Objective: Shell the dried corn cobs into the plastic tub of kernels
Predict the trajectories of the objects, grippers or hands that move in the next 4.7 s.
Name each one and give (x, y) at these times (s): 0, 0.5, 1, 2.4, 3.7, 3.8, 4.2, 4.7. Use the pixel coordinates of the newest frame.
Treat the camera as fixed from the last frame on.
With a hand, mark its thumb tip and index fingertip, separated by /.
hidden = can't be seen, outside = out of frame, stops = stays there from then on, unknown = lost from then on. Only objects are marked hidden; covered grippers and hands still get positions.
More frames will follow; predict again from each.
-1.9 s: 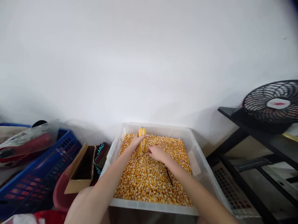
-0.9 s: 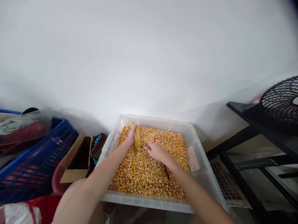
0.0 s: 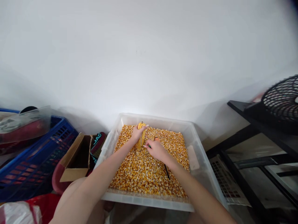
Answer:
dried yellow corn cob: (141, 136) (141, 135) (141, 136) (136, 126) (132, 125) (132, 125) (132, 125) (136, 128)
small green-handled tool: (148, 145) (149, 145) (147, 140) (160, 131) (152, 138) (152, 139) (152, 139) (150, 143)
left hand: (148, 126)/(145, 127) (147, 125)/(144, 127) (147, 126)/(144, 127) (126, 114)/(132, 118) (122, 113)/(128, 118) (122, 113)/(128, 118) (122, 113)/(128, 117) (134, 114)/(135, 119)
right hand: (146, 146)/(146, 148) (146, 145)/(146, 147) (144, 139)/(144, 141) (155, 130)/(154, 131) (148, 138)/(145, 137) (148, 138)/(145, 137) (148, 139)/(145, 138) (145, 142)/(143, 144)

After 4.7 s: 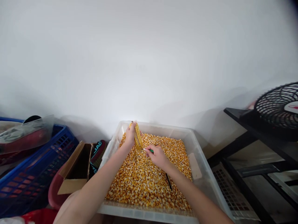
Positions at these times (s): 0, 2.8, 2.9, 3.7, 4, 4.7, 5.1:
dried yellow corn cob: (137, 136) (135, 135) (135, 135) (134, 135) (134, 134) (144, 144) (143, 143)
small green-handled tool: (150, 151) (150, 150) (150, 150) (157, 143) (158, 140) (153, 143) (153, 143)
right hand: (145, 150)/(144, 152) (146, 150)/(144, 151) (146, 150)/(144, 152) (151, 141)/(150, 144) (154, 139)/(153, 138) (149, 143)/(150, 149) (150, 144)/(154, 151)

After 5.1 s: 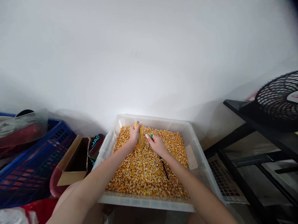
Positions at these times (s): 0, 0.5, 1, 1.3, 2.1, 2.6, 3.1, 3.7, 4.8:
dried yellow corn cob: (141, 136) (140, 136) (140, 138) (140, 138) (139, 125) (148, 137) (149, 139) (152, 140) (156, 139)
small green-handled tool: (150, 136) (148, 139) (146, 138) (146, 139) (159, 131) hidden hidden hidden (158, 129)
left hand: (141, 123)/(141, 127) (141, 123)/(141, 128) (144, 125)/(142, 130) (143, 126)/(141, 132) (126, 118)/(135, 118) (155, 131)/(155, 135) (151, 124)/(157, 137) (155, 125)/(160, 133) (161, 138)/(159, 130)
right hand: (147, 137)/(151, 144) (144, 139)/(146, 145) (143, 139)/(144, 144) (142, 140)/(145, 145) (153, 129)/(157, 132) (161, 125)/(159, 130) (154, 126)/(148, 126) (155, 127)/(153, 125) (163, 126)/(162, 129)

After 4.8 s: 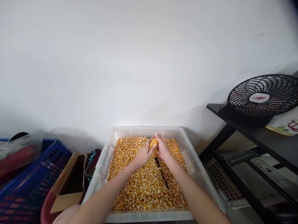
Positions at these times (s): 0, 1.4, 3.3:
dried yellow corn cob: (152, 148) (145, 138) (160, 148)
left hand: (155, 147)/(154, 139) (144, 136)/(146, 132) (159, 150)/(158, 144)
right hand: (156, 134)/(156, 137) (152, 136)/(150, 139) (164, 134)/(164, 137)

